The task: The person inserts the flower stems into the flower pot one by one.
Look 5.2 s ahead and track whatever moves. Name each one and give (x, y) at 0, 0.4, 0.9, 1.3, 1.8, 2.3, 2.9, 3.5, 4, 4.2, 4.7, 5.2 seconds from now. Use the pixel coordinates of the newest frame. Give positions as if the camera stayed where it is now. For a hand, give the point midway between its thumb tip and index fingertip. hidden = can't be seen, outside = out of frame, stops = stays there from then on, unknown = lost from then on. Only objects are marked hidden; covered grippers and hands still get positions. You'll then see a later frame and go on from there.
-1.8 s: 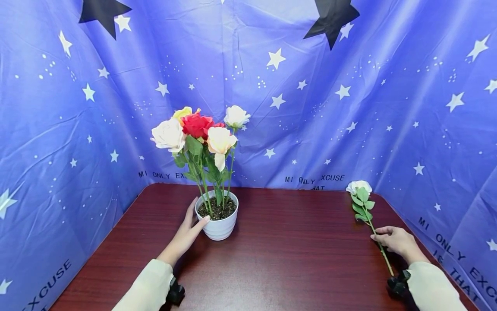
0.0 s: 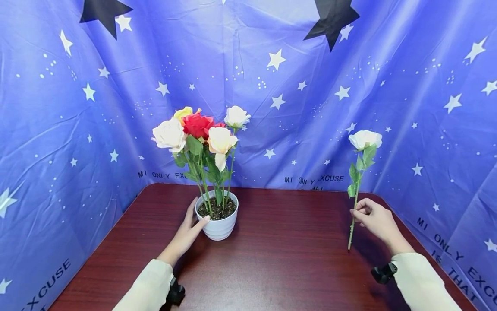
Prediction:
white rose with leafy stem: (360, 177) (339, 165) (315, 158) (295, 150) (269, 142) (244, 140) (229, 156) (224, 162) (225, 162) (225, 162) (216, 169) (213, 166)
right hand: (358, 212) (339, 201) (314, 196) (290, 189) (261, 182) (235, 181) (228, 191) (225, 194) (227, 196) (227, 198) (222, 203) (222, 199)

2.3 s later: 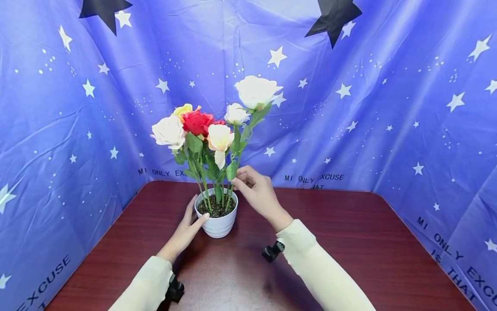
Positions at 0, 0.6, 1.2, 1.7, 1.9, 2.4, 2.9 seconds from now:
white rose with leafy stem: (243, 137) (228, 154) (222, 160) (224, 160) (224, 160) (214, 167) (212, 164)
right hand: (235, 180) (228, 189) (224, 192) (226, 194) (227, 196) (222, 201) (221, 197)

